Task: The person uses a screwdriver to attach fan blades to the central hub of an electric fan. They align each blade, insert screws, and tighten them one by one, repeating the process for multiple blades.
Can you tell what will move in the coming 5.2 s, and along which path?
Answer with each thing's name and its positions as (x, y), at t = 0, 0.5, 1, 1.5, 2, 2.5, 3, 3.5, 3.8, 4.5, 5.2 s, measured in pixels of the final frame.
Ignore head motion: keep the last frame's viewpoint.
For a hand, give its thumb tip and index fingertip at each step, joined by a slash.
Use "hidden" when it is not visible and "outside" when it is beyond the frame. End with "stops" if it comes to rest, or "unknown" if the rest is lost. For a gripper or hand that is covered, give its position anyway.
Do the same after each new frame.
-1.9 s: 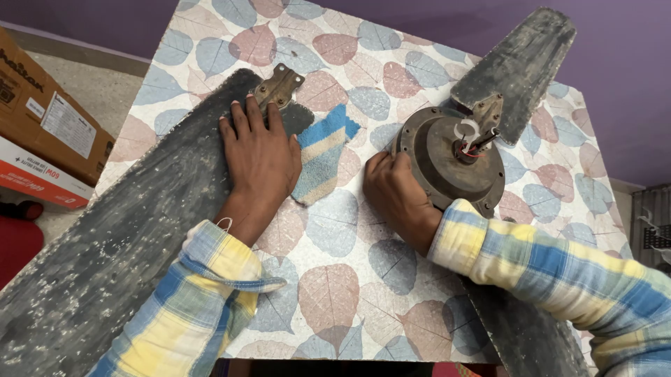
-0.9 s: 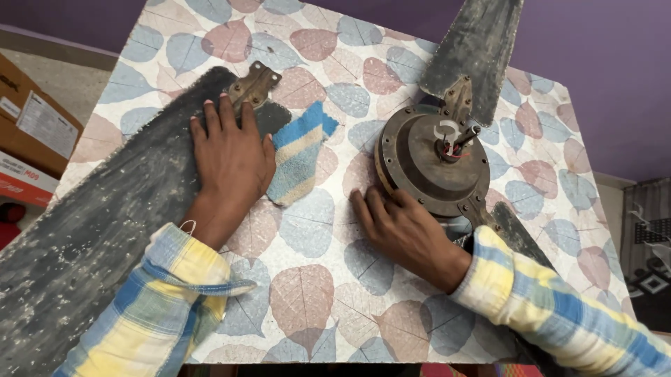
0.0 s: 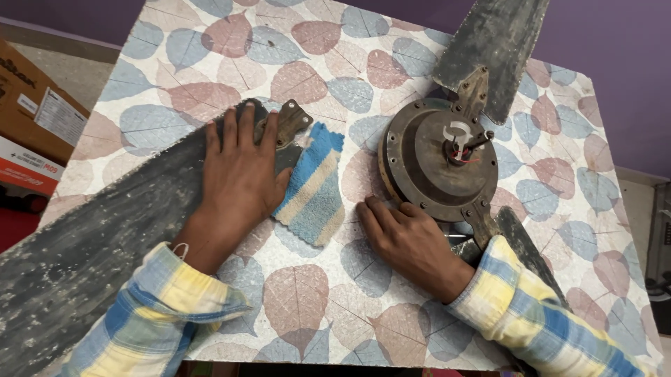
dark grey fan blade with metal bracket: (121, 228) (123, 218) (124, 218) (133, 212) (162, 208) (178, 179) (183, 177) (202, 166) (211, 167) (216, 166) (244, 175)
blue and beige striped cloth: (313, 186) (322, 186) (336, 184) (336, 184) (336, 184) (336, 184) (364, 184) (379, 203) stops
screwdriver with red cap: hidden hidden hidden hidden hidden hidden hidden hidden hidden (485, 177) (473, 165)
left hand: (290, 174)/(269, 113) (287, 147)/(282, 107) (301, 174)/(273, 96) (299, 181)/(288, 113) (309, 192)/(307, 120) (302, 181)/(323, 119) (311, 187)/(338, 134) (317, 175)/(348, 129) (321, 173)/(348, 131) (321, 169)/(355, 126) (363, 188)/(403, 155)
right hand: (383, 225)/(366, 205) (381, 220)/(365, 200) (383, 220)/(371, 195) (386, 215)/(375, 193) (382, 219)/(380, 200) (382, 222)/(368, 188) (378, 224)/(383, 197) (388, 215)/(382, 195) (392, 219)/(387, 199) (449, 163)/(451, 152) (439, 154)/(439, 143)

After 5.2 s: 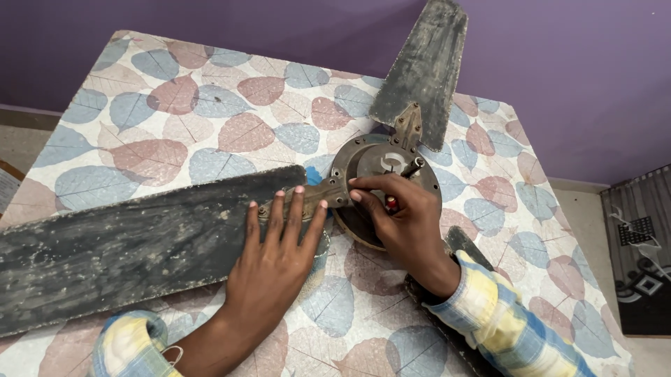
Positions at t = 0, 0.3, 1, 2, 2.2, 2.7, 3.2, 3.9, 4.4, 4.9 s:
dark grey fan blade with metal bracket: (131, 251) (138, 254) (134, 245) (92, 256) (81, 253) (74, 251) (101, 245) (144, 244) (153, 219) (160, 206)
screwdriver with red cap: (391, 203) (382, 207) (365, 216) (330, 182) (297, 161) (321, 179) (349, 200) (401, 220) (390, 203) (381, 202)
small dark screw: hidden hidden (338, 200) (250, 140) (250, 140) (242, 145) (310, 187) (362, 207) (358, 192) (348, 186)
left hand: (287, 242)/(322, 201) (291, 246)/(322, 200) (266, 238)/(298, 183) (269, 248)/(281, 200) (269, 248)/(277, 199) (269, 243)/(275, 199) (267, 241)/(279, 195) (303, 242)/(320, 198) (302, 226)/(322, 185) (301, 216)/(316, 178)
right hand: (355, 196)/(353, 185) (351, 201)/(349, 191) (349, 208)/(342, 200) (314, 181)/(315, 173) (281, 163)/(284, 152) (253, 143)/(244, 139) (328, 193)/(317, 184) (375, 208)/(368, 206) (371, 195)/(364, 193) (360, 192)/(352, 185)

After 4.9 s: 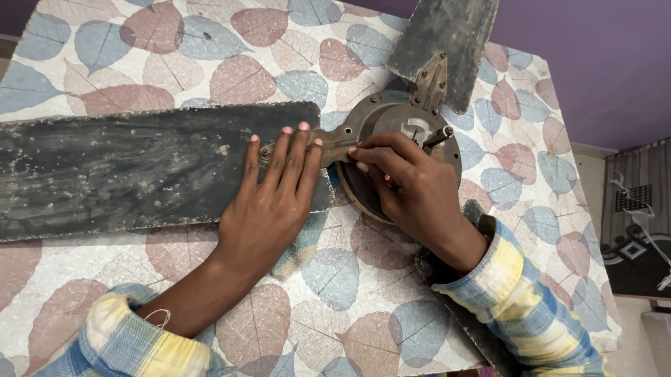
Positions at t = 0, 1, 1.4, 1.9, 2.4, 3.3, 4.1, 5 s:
dark grey fan blade with metal bracket: (124, 171) (113, 178) (108, 177) (107, 176) (109, 169) (98, 170) stops
screwdriver with red cap: (388, 178) (385, 185) (384, 184) (383, 178) (385, 176) (375, 182) (363, 195) (360, 197)
small dark screw: (351, 157) (345, 166) (344, 164) (344, 159) (345, 159) (338, 162) (332, 166) (332, 167)
left hand: (294, 185)/(313, 143) (272, 197)/(320, 154) (269, 197)/(320, 155) (274, 192)/(321, 152) (269, 186)/(323, 154) (262, 186)/(317, 157) (254, 192)/(311, 163) (256, 193)/(312, 164)
right hand: (365, 164)/(356, 155) (359, 171)/(350, 166) (355, 169)/(347, 159) (352, 163)/(347, 153) (356, 164)/(349, 153) (342, 169)/(339, 160) (343, 184)/(330, 171) (343, 186)/(330, 177)

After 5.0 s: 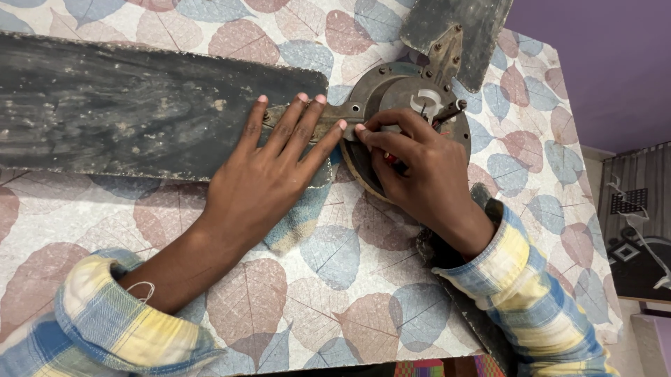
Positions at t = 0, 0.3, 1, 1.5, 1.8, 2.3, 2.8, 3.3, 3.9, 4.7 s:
dark grey fan blade with metal bracket: (124, 112) (123, 118) (127, 126) (113, 120) (118, 119) (100, 121) (105, 120) (107, 120) (114, 119) (95, 124)
screwdriver with red cap: (391, 159) (394, 153) (423, 141) (461, 125) (431, 96) (406, 73) (414, 71) hidden hidden hidden
small dark screw: (358, 133) (359, 131) (360, 130) (360, 130) (360, 130) (360, 130) (360, 128) (349, 130) (379, 123) hidden
left hand: (279, 156)/(340, 125) (278, 157)/(340, 123) (283, 165)/(340, 125) (284, 160)/(342, 117) (289, 162)/(343, 117) (292, 166)/(342, 117) stops
right hand: (374, 147)/(362, 137) (370, 142)/(362, 134) (384, 129)/(381, 115) (479, 99)/(452, 88) (456, 83)/(456, 56) (422, 64)/(426, 31) (431, 59)/(432, 31) (354, 124)/(354, 109) (385, 112)/(383, 104) (410, 142)/(393, 115)

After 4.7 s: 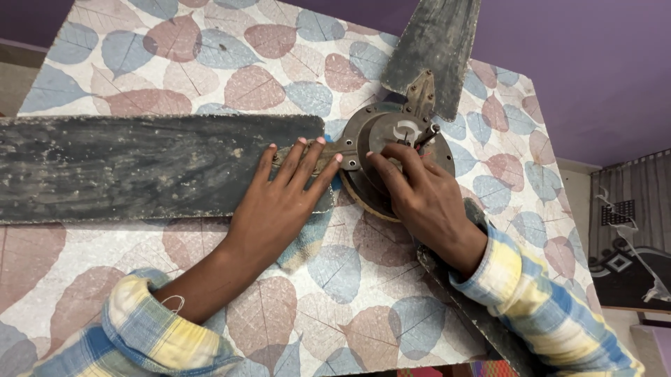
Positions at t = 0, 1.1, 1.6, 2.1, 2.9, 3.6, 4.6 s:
dark grey fan blade with metal bracket: (134, 168) (128, 168) (131, 169) (128, 169) (126, 161) (124, 161) (131, 147)
small dark screw: hidden (360, 159) (352, 166) (352, 166) (350, 165) (349, 169) hidden
left hand: (297, 196)/(335, 156) (283, 188)/(316, 140) (280, 192)/(313, 144) (285, 187)/(311, 142) (282, 180)/(309, 141) (276, 182)/(310, 145) (288, 184)/(314, 148)
right hand: (392, 173)/(377, 152) (372, 163)/(368, 153) (363, 167)/(358, 161) (367, 168)/(360, 164) (356, 181)/(355, 163) (349, 204)/(356, 175) (352, 208)/(362, 182)

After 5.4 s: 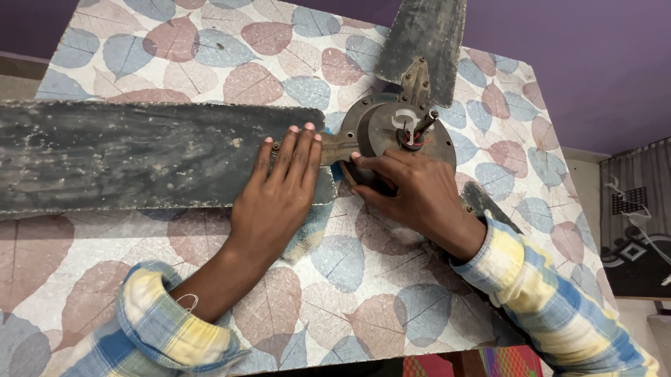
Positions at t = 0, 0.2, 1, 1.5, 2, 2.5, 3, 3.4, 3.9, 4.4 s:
dark grey fan blade with metal bracket: (134, 155) (135, 159) (143, 158) (144, 160) (151, 156) (156, 180) (162, 185) (168, 183) (165, 179) (179, 179)
fan motor hub with two attached blades: (396, 150) (397, 150) (398, 151) (399, 150) (408, 156) (404, 147) (410, 134) stops
screwdriver with red cap: hidden hidden (434, 202) hidden hidden hidden (448, 187) (489, 143) (432, 131) (434, 101)
left hand: (294, 178)/(315, 138) (298, 180)/(317, 141) (296, 172)/(317, 132) (293, 172)/(313, 133) (302, 169)/(321, 129) (300, 187)/(317, 148) (303, 190)/(320, 146) (308, 192)/(332, 144) (308, 186)/(335, 142) (306, 191)/(354, 147)
right hand: (360, 188)/(361, 164) (362, 190)/(362, 165) (401, 193)/(418, 173) (398, 189)/(395, 148) (418, 200)/(414, 161) (423, 192)/(423, 154) (413, 180)/(421, 150) (475, 136)/(472, 126) (438, 129)/(453, 111) (411, 119)/(453, 50)

